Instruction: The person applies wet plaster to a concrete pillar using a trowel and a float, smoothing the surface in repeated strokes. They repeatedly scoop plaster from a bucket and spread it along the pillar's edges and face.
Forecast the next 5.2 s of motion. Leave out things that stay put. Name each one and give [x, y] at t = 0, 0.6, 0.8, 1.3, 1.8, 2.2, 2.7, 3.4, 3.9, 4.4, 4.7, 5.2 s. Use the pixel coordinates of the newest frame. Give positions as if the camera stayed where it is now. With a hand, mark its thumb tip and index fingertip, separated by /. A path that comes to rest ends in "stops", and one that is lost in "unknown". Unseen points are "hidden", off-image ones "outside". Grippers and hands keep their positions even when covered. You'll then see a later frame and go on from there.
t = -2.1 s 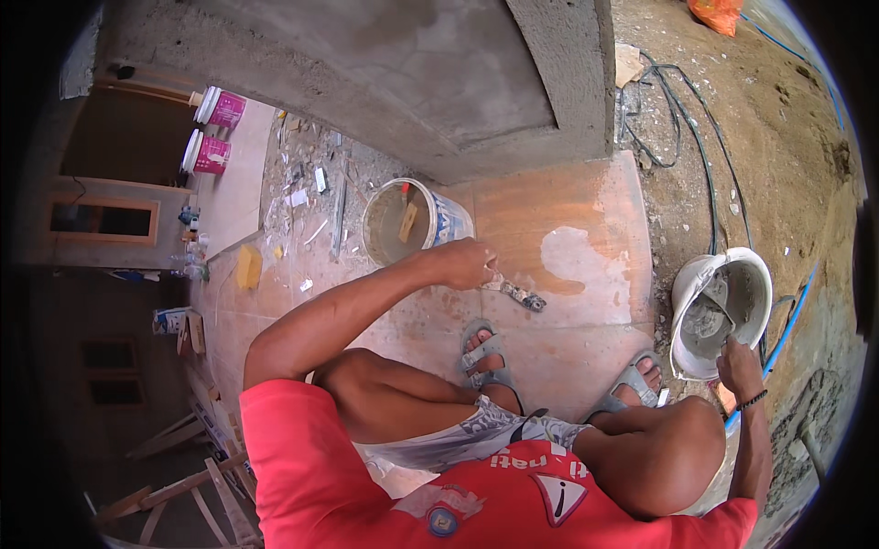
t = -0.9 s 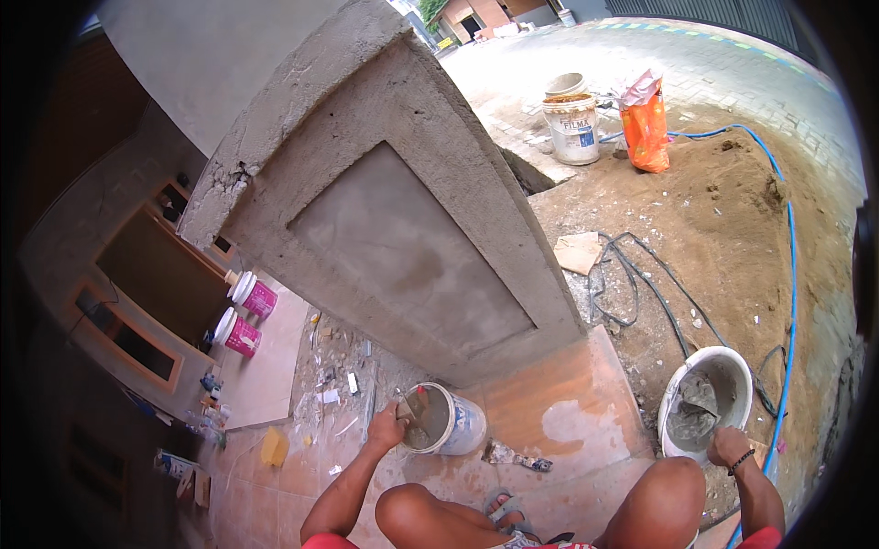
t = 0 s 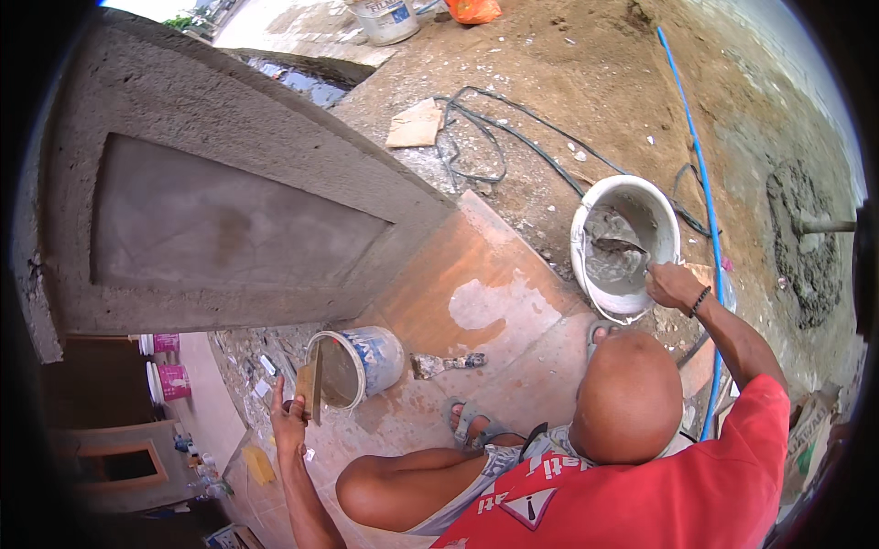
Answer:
metal trowel with wooden handle: [635, 251] [655, 273] [662, 294] [641, 258] [681, 260] [655, 253] [671, 291] [662, 280] [639, 254] [658, 268] stops
wooden plastering float: [310, 384] [416, 283] [519, 253] [566, 259] [586, 269] [621, 261] [595, 238] [573, 245] [549, 208] [499, 198] [491, 200] [283, 53]
left hand: [300, 395]/[283, 376] [399, 306]/[409, 264] [488, 268]/[508, 235] [542, 256]/[560, 253] [568, 264]/[589, 260] [593, 256]/[623, 253] [565, 242]/[592, 226] [554, 240]/[579, 228] [522, 223]/[553, 204] [461, 203]/[498, 175] [452, 205]/[470, 174] [383, 179]/[383, 167]
right hand: [653, 287]/[660, 279] [652, 294]/[649, 295] [661, 295]/[654, 299] [660, 289]/[662, 290] [685, 306]/[675, 293] [650, 295]/[653, 270] [668, 320]/[668, 295] [694, 285]/[683, 310] [637, 255]/[634, 247] [555, 202]/[516, 209] [540, 213]/[491, 211] [299, 63]/[283, 48]

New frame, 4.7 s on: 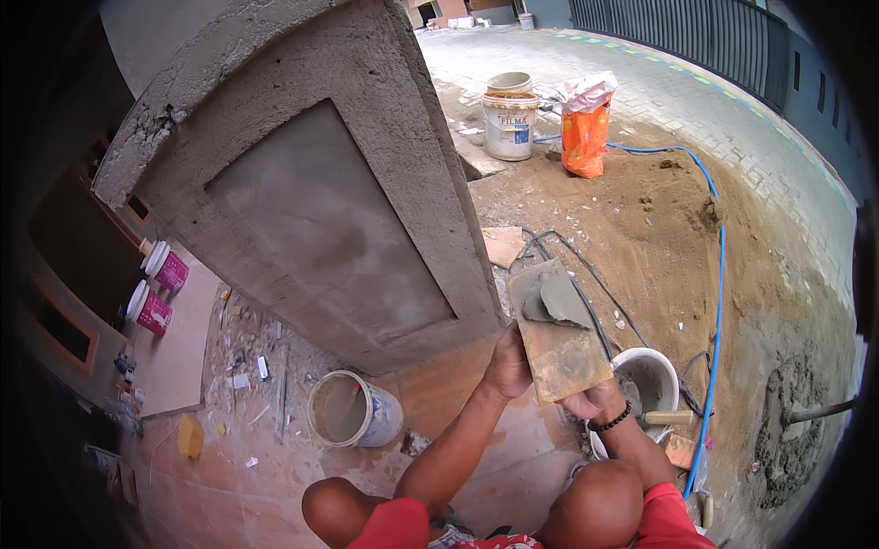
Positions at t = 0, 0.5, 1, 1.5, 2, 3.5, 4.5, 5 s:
wooden plastering float: [559, 331] [493, 165] [429, 98] [416, 83] [426, 120] [434, 186] [509, 186] [434, 51]
left hand: [528, 324]/[548, 307] [490, 283]/[490, 273] [447, 424]/[456, 402] [452, 429]/[468, 408] [471, 436]/[486, 415] [480, 441]/[495, 418] stops
right hand: [588, 352]/[555, 339] [512, 185]/[493, 159] [421, 116]/[458, 80] [409, 110]/[445, 70] [422, 146]/[453, 114] [438, 214]/[456, 170] [525, 222]/[523, 185] [481, 54]/[434, 30]

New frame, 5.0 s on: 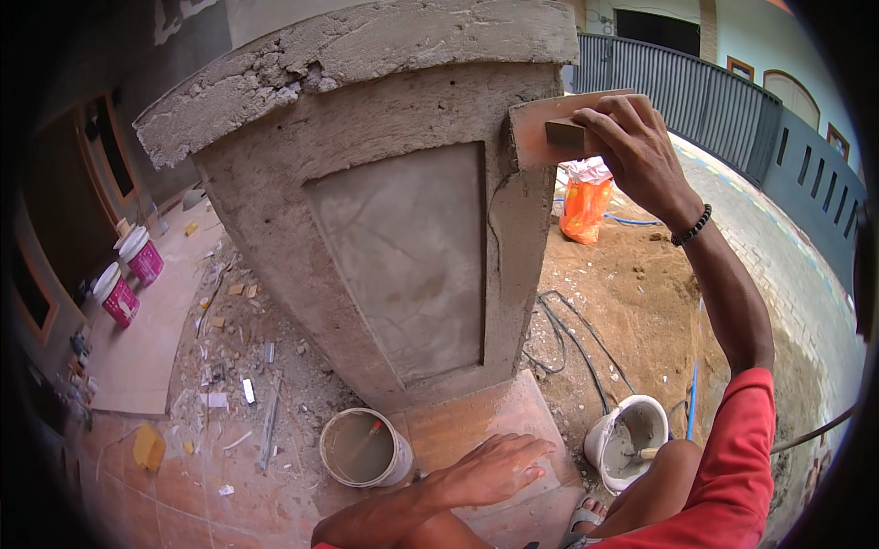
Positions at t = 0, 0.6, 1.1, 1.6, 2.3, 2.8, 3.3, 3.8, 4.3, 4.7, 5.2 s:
wooden plastering float: [567, 130] [580, 108] [592, 130] [576, 130] [525, 102] [588, 132] [561, 100] [623, 120] [581, 116] [597, 112] [567, 105]
right hand: [600, 145]/[580, 116] [602, 116]/[590, 93] [615, 158]/[601, 114] [601, 155]/[583, 112] [560, 118]/[535, 78] [610, 150]/[592, 109] [598, 115]/[567, 76] [640, 147]/[634, 104] [597, 131]/[587, 95] [616, 131]/[610, 97] [589, 129]/[576, 88]

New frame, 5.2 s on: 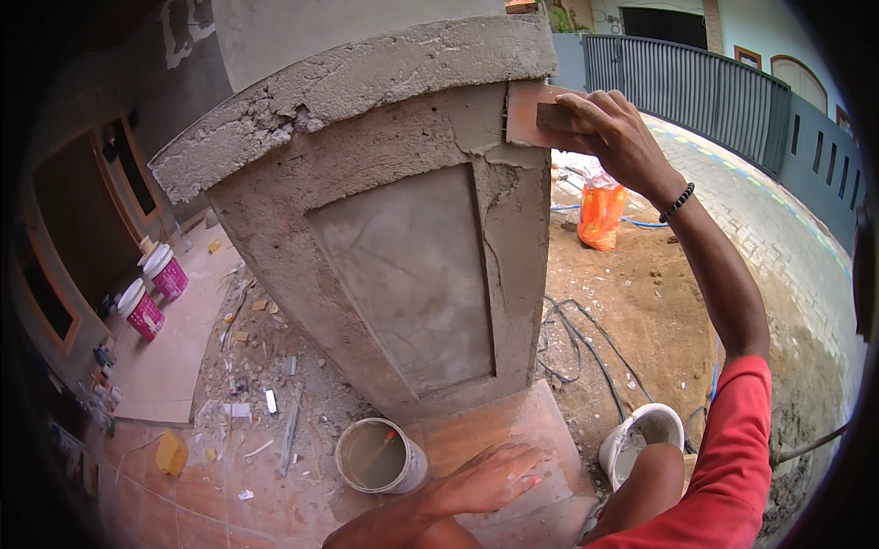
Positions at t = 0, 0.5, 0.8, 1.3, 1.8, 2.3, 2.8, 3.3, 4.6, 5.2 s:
wooden plastering float: [554, 117] [572, 206] [495, 133] [522, 234] [534, 319] [545, 203] [541, 244] [520, 256] [573, 257] [581, 339]
left hand: [537, 480]/[548, 456] [538, 481]/[543, 462] [542, 478]/[549, 458] [536, 479]/[541, 457] [546, 491]/[555, 464] [538, 493]/[549, 468] [533, 494]/[547, 470] [535, 495]/[545, 473] [531, 523]/[541, 499] [487, 483]/[478, 448]
right hand: [578, 138]/[559, 98] [592, 220]/[574, 176] [532, 144]/[500, 95] [545, 247]/[519, 221] [548, 327]/[533, 301] [545, 227]/[562, 196] [558, 265]/[553, 222] [538, 267]/[521, 243] [591, 260]/[574, 251] [601, 351]/[582, 337]

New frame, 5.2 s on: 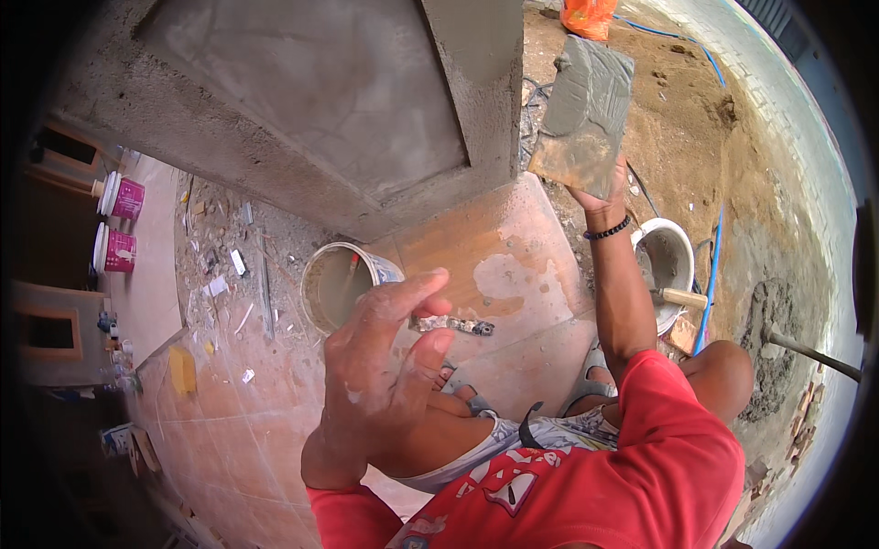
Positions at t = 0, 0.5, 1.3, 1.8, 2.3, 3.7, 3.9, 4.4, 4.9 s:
wooden plastering float: [582, 118] [500, 165] [503, 175] [487, 91] [534, 2] [500, 147] [486, 112] [527, 81] [536, 128]
left hand: [458, 341]/[439, 279] [426, 355]/[412, 307] [437, 368]/[436, 326] [449, 378]/[449, 336] [455, 371]/[461, 328] [467, 397]/[475, 354] [465, 386]/[474, 346] [470, 353]/[471, 313] [497, 344]/[502, 303]
right hand: [610, 138]/[583, 116] [509, 175]/[510, 151] [502, 182]/[508, 167] [494, 91]/[506, 85] [544, 20]/outside [511, 142]/[514, 135] [495, 113]/[503, 107] [550, 81]/[539, 56] [549, 114]/[532, 111]

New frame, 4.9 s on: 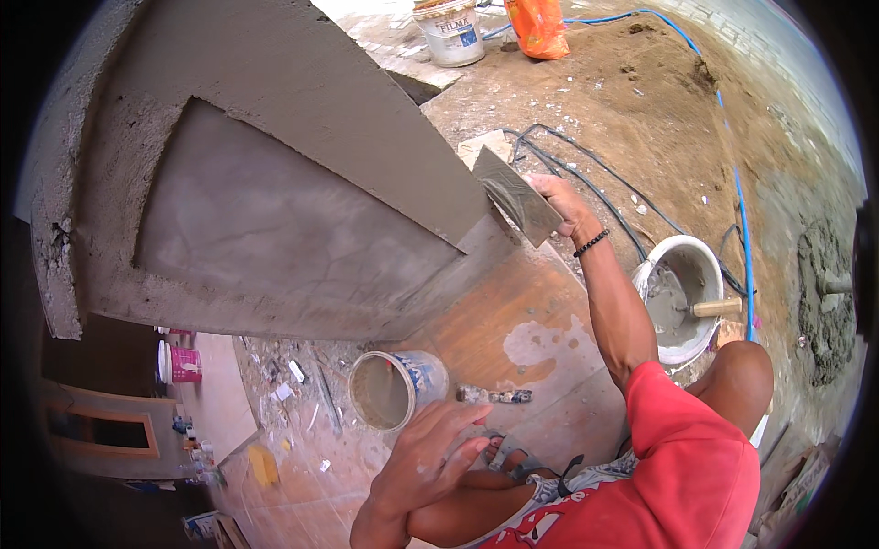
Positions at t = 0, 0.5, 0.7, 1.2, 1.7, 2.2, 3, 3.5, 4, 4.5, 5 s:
wooden plastering float: [516, 196] [517, 238] [499, 251] [489, 209] [481, 234] [521, 242] [484, 287] [530, 258] [498, 197] [532, 253] [485, 225]
left hand: [487, 441]/[485, 408] [487, 466]/[481, 432] [477, 484]/[470, 451] [458, 493]/[456, 460] [463, 499]/[461, 464] [475, 501]/[474, 466] [475, 500]/[478, 470] [466, 507]/[464, 484] [474, 504]/[474, 469] [491, 505]/[491, 468] [488, 501]/[491, 468]
right hand: [523, 179]/[508, 180] [530, 235]/[518, 217] [509, 250]/[507, 238] [499, 218]/[504, 196] [491, 228]/[488, 220] [530, 248]/[526, 222] [487, 295]/[491, 277] [533, 254]/[519, 250] [512, 204]/[493, 203] [543, 245]/[527, 245] [497, 219]/[483, 216]

